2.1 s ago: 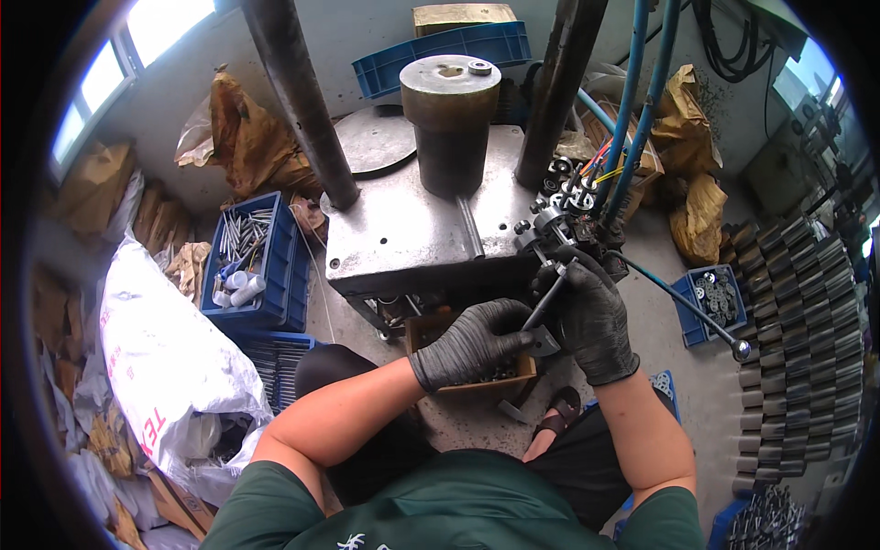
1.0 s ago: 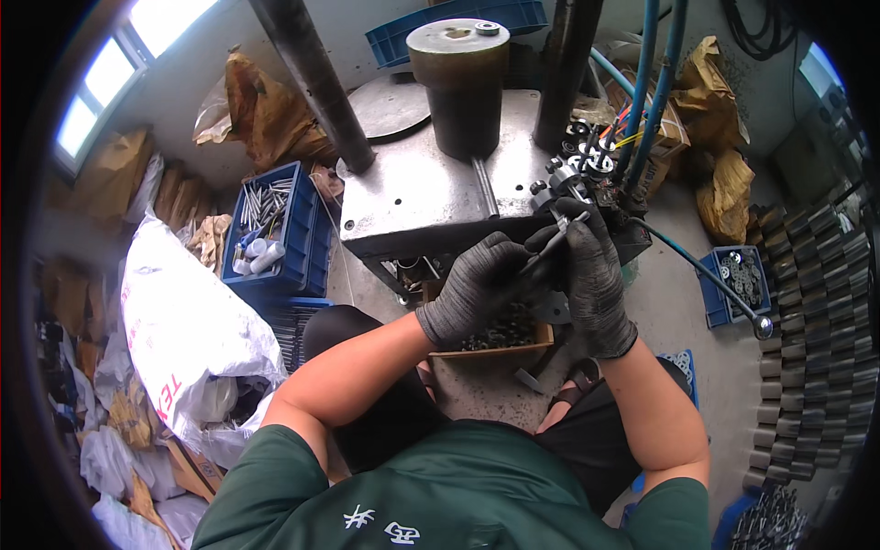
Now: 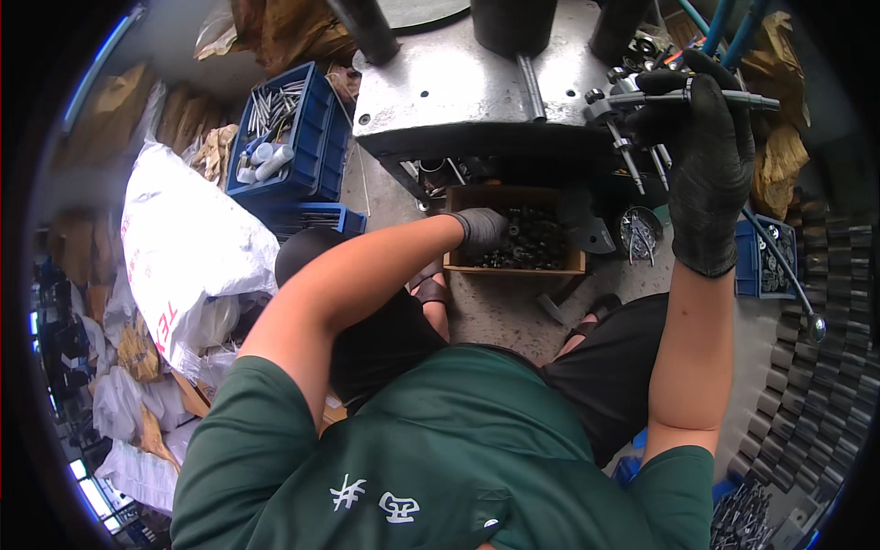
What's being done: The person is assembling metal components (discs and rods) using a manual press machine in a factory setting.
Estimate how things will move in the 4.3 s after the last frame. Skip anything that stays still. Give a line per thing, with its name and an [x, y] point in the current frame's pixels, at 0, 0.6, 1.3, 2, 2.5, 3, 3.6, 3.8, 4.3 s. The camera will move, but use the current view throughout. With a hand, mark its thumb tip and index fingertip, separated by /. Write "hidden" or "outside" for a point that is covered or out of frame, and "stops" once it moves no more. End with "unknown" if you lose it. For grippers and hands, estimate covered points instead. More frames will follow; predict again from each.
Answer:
stepped steel shaft: [692, 98] [756, 193] [750, 195] [742, 204] [746, 209] [722, 205] [726, 209] [725, 210] [697, 205]
left hand: [499, 241]/[500, 235] [478, 248]/[478, 244] [473, 252]/[470, 244] [487, 264]/[483, 249] [490, 207]/[492, 207] [448, 243]/[447, 240] [466, 235]/[475, 233] [480, 240]/[488, 237] [480, 241]/[483, 234]
right hand: [705, 88]/[676, 53] [770, 187]/[745, 137] [751, 186]/[734, 139] [733, 196]/[724, 156] [735, 205]/[735, 157] [706, 208]/[711, 168] [706, 225]/[706, 179] [705, 214]/[699, 164] [677, 214]/[679, 173]

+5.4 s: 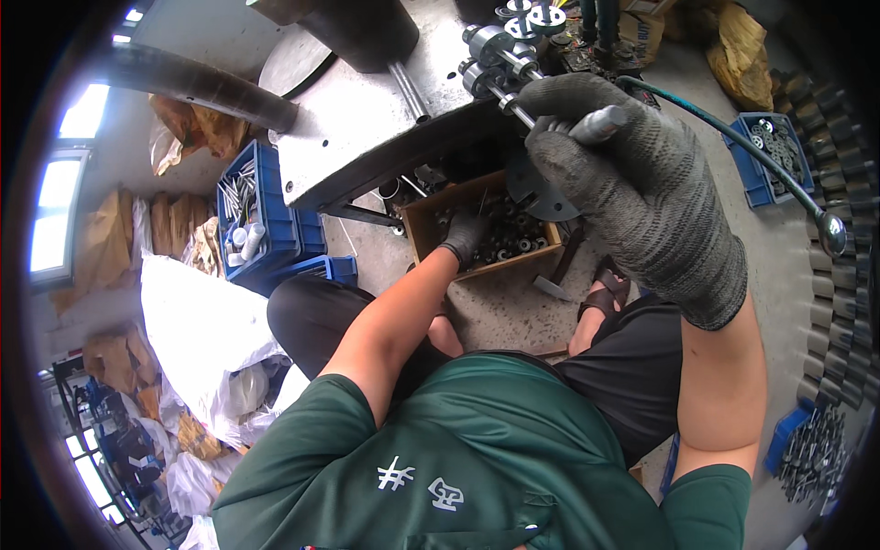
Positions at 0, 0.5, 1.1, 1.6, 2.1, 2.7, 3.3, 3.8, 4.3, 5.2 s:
stepped steel shaft: [573, 131] [556, 123] [505, 102] [817, 360] [725, 389] [741, 390] [741, 373] [740, 361] hidden hidden
bunch of slotted metal discs: hidden hidden hidden hidden [740, 354] [740, 354] [739, 345] [733, 340] [731, 362] [763, 391]
left hand: [499, 211]/[488, 201] [496, 212]/[493, 204] [438, 222]/[434, 223] [398, 164]/[407, 153] [300, 125]/[303, 114] [306, 130]/[310, 120] [308, 135]/[311, 125] [313, 137]/[315, 129] [313, 130]/[318, 118] [507, 242]/[525, 221]
right hand: [545, 154]/[529, 109] [533, 151]/[518, 106] [481, 157]/[468, 98] [806, 347]/[815, 308] [732, 373]/[727, 374] [734, 368]/[735, 362] [726, 350]/[727, 349] [726, 348]/[729, 346] [729, 365]/[733, 369] [789, 463]/[788, 407]

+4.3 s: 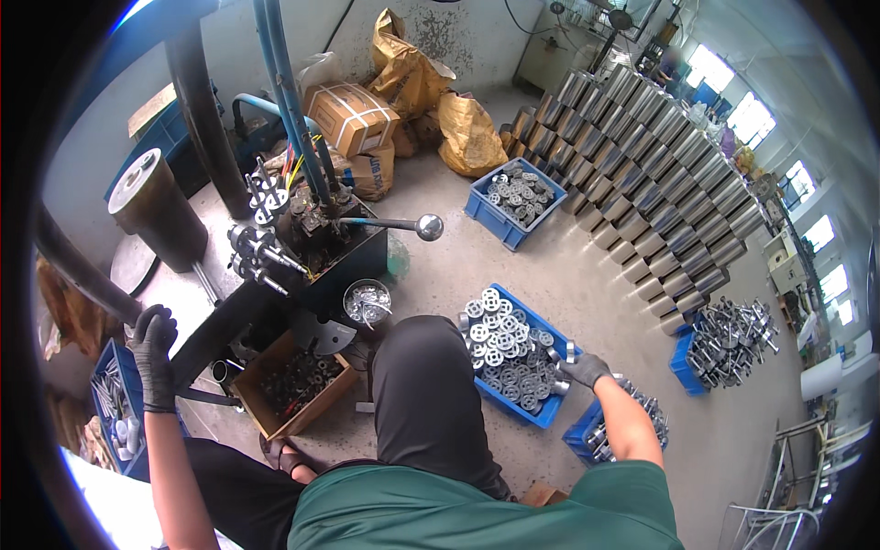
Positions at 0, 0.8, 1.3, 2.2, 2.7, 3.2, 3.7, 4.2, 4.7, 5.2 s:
stepped steel shaft: hidden hidden hidden hidden hidden hidden hidden [257, 350] [226, 305] [200, 260]
bunch of slotted metal discs: [564, 366] [526, 351] [295, 383] [185, 329] [186, 318] [204, 323] [199, 321] [197, 312] [200, 308] [190, 301]
left hand: [158, 319]/[159, 309] [274, 356]/[285, 343] [266, 352]/[288, 329] [168, 309]/[174, 293] [183, 314]/[176, 304] [194, 325]/[185, 313] [195, 317]/[187, 309] [184, 312]/[180, 297] [191, 318]/[189, 297] [191, 313]/[187, 296]
right hand: [561, 369]/[572, 369] [591, 367]/[560, 342] [306, 378]/[314, 376] [191, 311]/[193, 330] [201, 318]/[200, 327] [224, 316]/[211, 323] [270, 349]/[269, 361] [253, 357]/[252, 350] [200, 293]/[202, 288] [210, 325]/[209, 308]

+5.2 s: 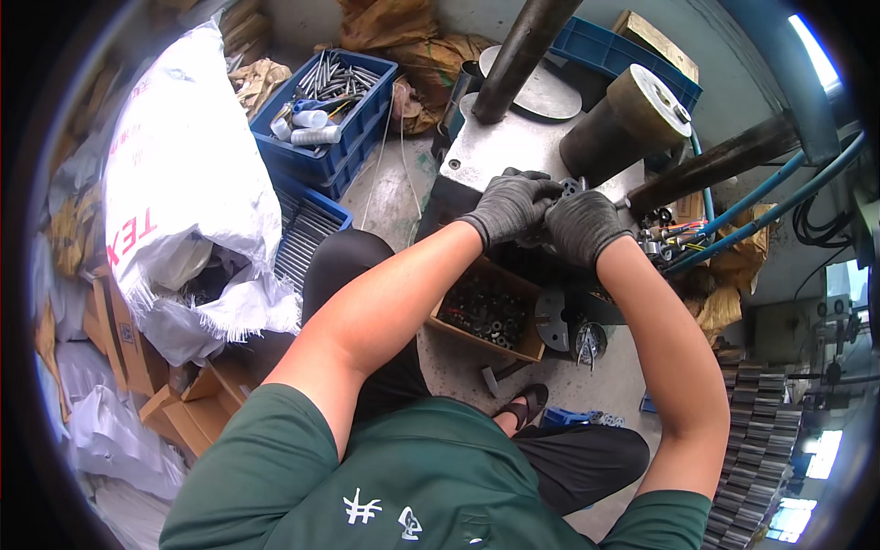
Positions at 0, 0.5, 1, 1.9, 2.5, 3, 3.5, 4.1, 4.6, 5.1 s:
stepped steel shaft: [610, 206] [615, 210] [616, 257] [609, 345] [574, 308] [573, 259] [576, 258] [569, 266] [595, 293] [608, 247]
dark steel sleeve tube: [584, 213] [584, 213] [584, 213] [584, 213] [584, 213] [584, 213] [582, 209] [600, 222] [631, 302] [633, 181]
bunch of slotted metal discs: [561, 201] [563, 201] [557, 209] [544, 208] stops
single slotted metal disc: hidden hidden hidden [663, 323] [695, 332] [677, 333] [666, 341] [664, 337] [751, 216] [667, 87]
small steel ring: [682, 114] [682, 114] [682, 114] [682, 114] [682, 114] [682, 114] [682, 114] [682, 114] [682, 114] [653, 155]
left hand: [550, 207]/[556, 190] [555, 202]/[560, 190] [552, 199]/[559, 189] [584, 365]/[595, 344] [572, 343]/[579, 337] [584, 285]/[582, 286] [585, 277]/[583, 282] [567, 279]/[571, 264] [599, 299]/[623, 257] [607, 267]/[619, 215]
right hand: [551, 236]/[561, 225] [561, 226]/[566, 216] [550, 247]/[577, 229] [630, 336]/[641, 310] [666, 346]/[692, 324] [650, 347]/[673, 320] [636, 355]/[660, 324] [636, 346]/[661, 317] [723, 226]/[725, 203] [653, 95]/[666, 92]

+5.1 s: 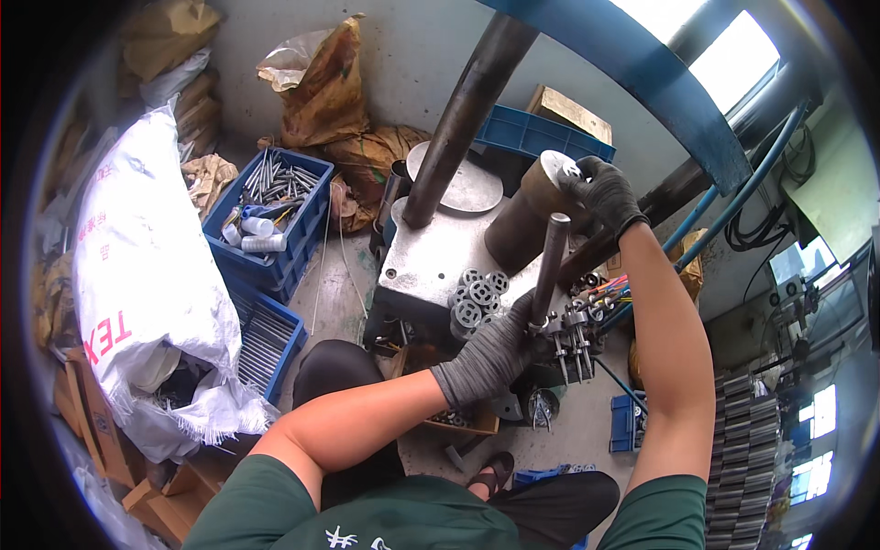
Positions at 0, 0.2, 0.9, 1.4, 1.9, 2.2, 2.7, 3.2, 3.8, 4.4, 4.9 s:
stepped steel shaft: [535, 329] [523, 306] [511, 299] [523, 314] [530, 322] [534, 328] [534, 330] [514, 340] [560, 169] [563, 132] [562, 129]
dark steel sleeve tube: [549, 267] [514, 240] [487, 242] [505, 258] [518, 268] [521, 274] [529, 277] [516, 286] [511, 112] [540, 68] [547, 64]
small steel ring: [569, 229] [560, 244] [534, 290] hidden hidden hidden hidden [527, 293] stops
blue press lever with ball knob: [619, 382] [619, 382] [619, 382] [619, 382] [619, 382] [619, 382] [619, 382] [644, 398] [684, 376] [672, 358] [670, 359]
left hand: [536, 346]/[540, 298] [527, 320]/[524, 283] [517, 306]/[512, 275] [528, 322]/[525, 294] [535, 334]/[536, 304] [536, 338]/[538, 305] [538, 346]/[541, 312] [522, 341]/[523, 315] [570, 174]/[564, 163] [571, 127]/[566, 111] [567, 125]/[565, 109]
right hand: [564, 174]/[577, 166] [590, 179]/[593, 175] [535, 291]/[539, 287] [578, 185]/[589, 178] [579, 171]/[579, 168] [579, 172]/[579, 170] [585, 176]/[591, 170] [662, 404]/[662, 399] [712, 317]/[725, 301] [704, 293]/[702, 297] [703, 299]/[699, 293]

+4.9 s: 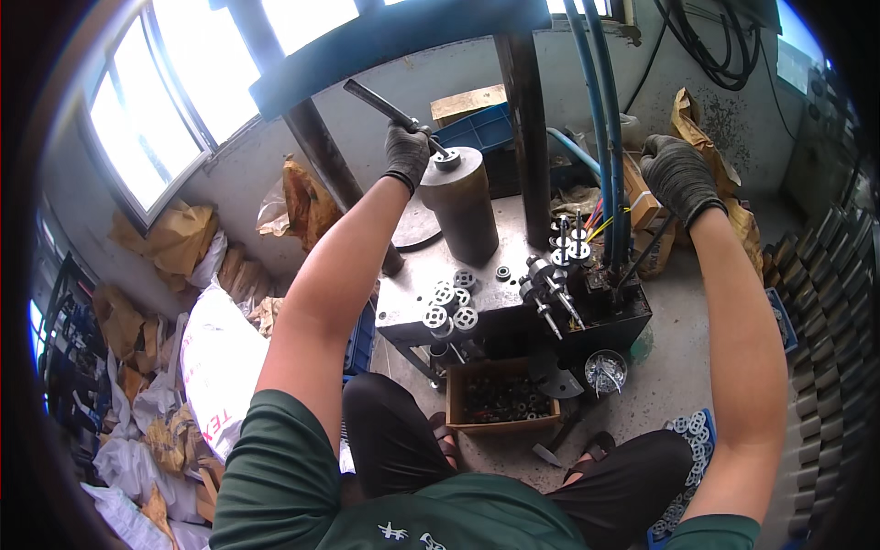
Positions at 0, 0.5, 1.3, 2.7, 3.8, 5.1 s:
stepped steel shaft: [425, 135] [426, 124] [441, 123] [447, 128] [446, 140] [449, 142]
dark steel sleeve tube: [380, 104] [401, 76] [427, 74] [434, 79] [432, 84] [438, 98]
blue press lever with ball knob: [648, 249] [637, 245] [612, 306] [627, 344] [604, 310] [624, 335]
left hand: [425, 129]/[413, 121] [436, 120]/[426, 112] [448, 121]/[441, 110] [451, 127]/[452, 129] [436, 119]/[447, 127] [439, 127]/[450, 131]
right hand: [647, 158]/[647, 155] [634, 154]/[642, 148] [642, 338]/[645, 306] [653, 406]/[667, 409] [659, 350]/[662, 328] [651, 400]/[657, 386]

